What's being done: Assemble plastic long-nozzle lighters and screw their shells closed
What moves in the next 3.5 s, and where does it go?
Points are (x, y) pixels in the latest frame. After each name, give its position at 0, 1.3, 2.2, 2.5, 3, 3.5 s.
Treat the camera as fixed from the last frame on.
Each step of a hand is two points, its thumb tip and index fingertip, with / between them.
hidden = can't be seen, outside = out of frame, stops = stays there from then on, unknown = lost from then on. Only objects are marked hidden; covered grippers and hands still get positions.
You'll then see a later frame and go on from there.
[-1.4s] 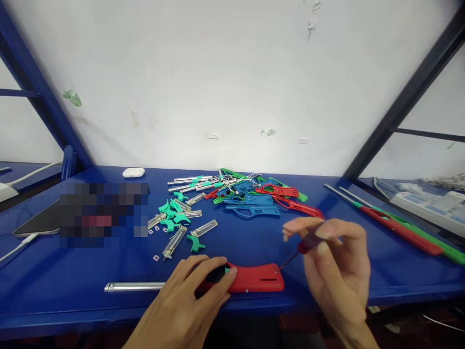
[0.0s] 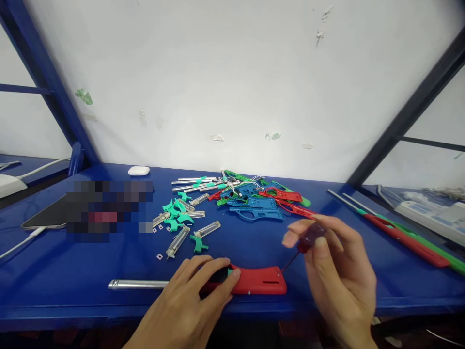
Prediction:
small dark red screwdriver: (308, 240) (355, 237) (301, 267) (299, 263) (304, 255) (177, 216)
right hand: (320, 241)/(315, 222) (335, 237)/(346, 222) (268, 269)/(277, 277) (268, 273)/(281, 279) (268, 255)/(277, 263) (160, 227)/(163, 229)

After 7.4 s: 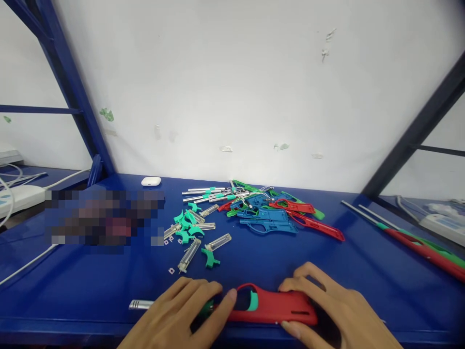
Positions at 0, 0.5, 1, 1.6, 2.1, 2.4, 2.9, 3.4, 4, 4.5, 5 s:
small dark red screwdriver: (328, 328) (330, 325) (328, 325) (324, 318) (326, 317) (326, 307) (359, 285) (320, 320) hidden hidden hidden
red long-nozzle lighter body: (270, 305) (274, 301) (276, 302) (278, 297) (285, 300) (262, 271) (249, 271) (268, 278) (274, 278) (269, 287) (269, 280)
red lighter shell half: hidden hidden hidden hidden hidden (279, 300) (310, 257) (314, 260) stops
clear lighter gas tank: hidden hidden hidden hidden hidden (275, 298) (268, 294) (289, 293) (272, 286) (276, 282) (295, 270)
teal lighter trigger: (253, 302) (250, 293) (250, 295) (252, 288) (251, 292) (230, 277) (227, 280) (248, 287) hidden hidden hidden
metal lighter nozzle with wires: (142, 305) (168, 285) (159, 291) (156, 292) (150, 297) (147, 302) (141, 309) (135, 317) (154, 309) (153, 306) (153, 302)
right hand: (285, 320)/(280, 290) (290, 324)/(280, 288) (285, 320)/(276, 290) (284, 312)/(276, 283) (287, 317)/(280, 284) (288, 309)/(283, 270) (325, 275)/(319, 259) (285, 297)/(276, 294) (279, 286)/(278, 298) (284, 281)/(285, 292) (305, 272)/(299, 279)

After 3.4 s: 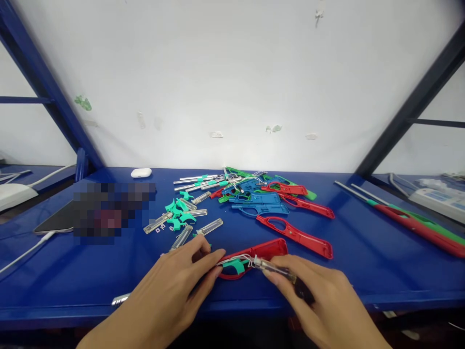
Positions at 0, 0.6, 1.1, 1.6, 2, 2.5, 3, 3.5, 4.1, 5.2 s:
small dark red screwdriver: (304, 290) hidden hidden hidden hidden hidden hidden (285, 275) stops
red long-nozzle lighter body: (251, 256) (257, 255) (253, 265) (253, 258) (249, 266) (230, 270) (230, 270) (254, 265) (246, 266) (248, 264)
clear lighter gas tank: (275, 269) (260, 263) (263, 259) (281, 247) (263, 259) (226, 243) (209, 217) stops
teal lighter trigger: (237, 266) hidden hidden hidden hidden (234, 269) (234, 269) (235, 266) (210, 229) hidden
metal lighter nozzle with wires: (122, 300) (142, 291) (143, 289) (142, 285) (142, 285) (172, 277) (172, 277) (172, 277) (172, 277) (167, 248)
left hand: (212, 263)/(228, 263) (240, 260)/(253, 262) (242, 255)/(252, 263) (237, 251)/(246, 260) (242, 258)/(250, 262) (188, 243)/(205, 257) (178, 221)/(183, 227) (209, 262)/(223, 271) (196, 227)/(206, 226) (198, 252)/(216, 248)
right hand: (271, 272)/(264, 270) (266, 263)/(267, 274) (271, 258)/(273, 268) (291, 248)/(286, 256) (274, 258)/(268, 271) (228, 243)/(230, 247) (213, 211)/(220, 204) (251, 269)/(247, 255) (251, 268)/(247, 259) (252, 268)/(249, 260)

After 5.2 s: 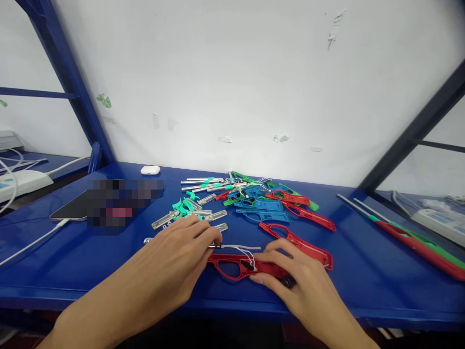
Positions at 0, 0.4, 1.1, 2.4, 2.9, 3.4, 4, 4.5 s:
small dark red screwdriver: (288, 281) (287, 281) (318, 281) hidden hidden (291, 298) (329, 259) (321, 260)
red long-nozzle lighter body: (253, 266) (248, 266) (283, 254) (282, 221) stops
metal lighter nozzle with wires: (178, 243) (202, 220) (208, 181) hidden hidden hidden hidden hidden
red long-nozzle lighter: (420, 247) (420, 247) (420, 247) (409, 238) (353, 259) (238, 302) (244, 286) (247, 288)
left hand: (205, 250)/(221, 248) (197, 224)/(203, 224) (256, 196)/(261, 185) (170, 269)/(207, 265) (177, 276)/(212, 274) (221, 298)/(234, 281) (213, 295)/(233, 278) (209, 296)/(234, 278)
right hand: (254, 271)/(251, 263) (254, 271)/(251, 261) (294, 261)/(285, 257) (396, 239)/(411, 253) unknown

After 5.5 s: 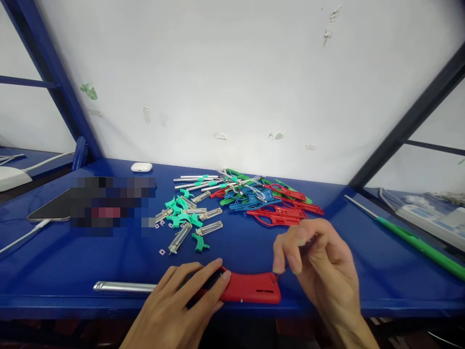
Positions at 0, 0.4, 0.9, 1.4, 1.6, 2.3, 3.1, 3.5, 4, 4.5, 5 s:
small dark red screwdriver: (305, 250) (303, 257) (301, 255) (303, 251) (306, 257) (304, 253) (303, 244) (302, 240) (298, 241) (310, 250) (311, 273)
right hand: (316, 235)/(297, 242) (320, 259)/(312, 252) (312, 250)/(313, 246) (314, 244)/(310, 242) (307, 255)/(316, 256) (307, 250)/(311, 245) (309, 241)/(311, 228) (304, 237)/(307, 217) (294, 241)/(300, 225) (297, 239)/(314, 240) (274, 276)/(279, 281)

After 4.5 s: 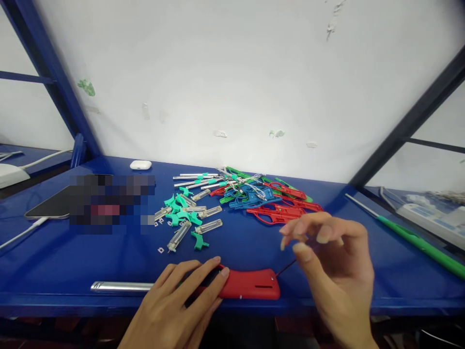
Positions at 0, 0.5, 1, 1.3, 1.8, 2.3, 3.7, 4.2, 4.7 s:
small dark red screwdriver: (311, 249) (311, 272) (293, 264) (287, 257) (284, 253) (293, 273) hidden hidden hidden
red long-nozzle lighter: (241, 284) (242, 285) (241, 286) (240, 287) (240, 287) (239, 287) (241, 287) (232, 295) (216, 318)
left hand: (207, 290)/(229, 274) (204, 292)/(228, 273) (210, 293)/(229, 274) (208, 296)/(228, 275) (209, 295)/(228, 277) (208, 293)/(228, 274) (214, 294)/(226, 274) (201, 297)/(213, 272) (170, 321)/(201, 299)
right hand: (297, 238)/(314, 239) (274, 275)/(279, 280) (264, 272)/(273, 280) (262, 273)/(271, 279) (263, 274)/(270, 275) (265, 270)/(273, 279) (164, 222)/(180, 220) (233, 317)/(240, 279) unknown

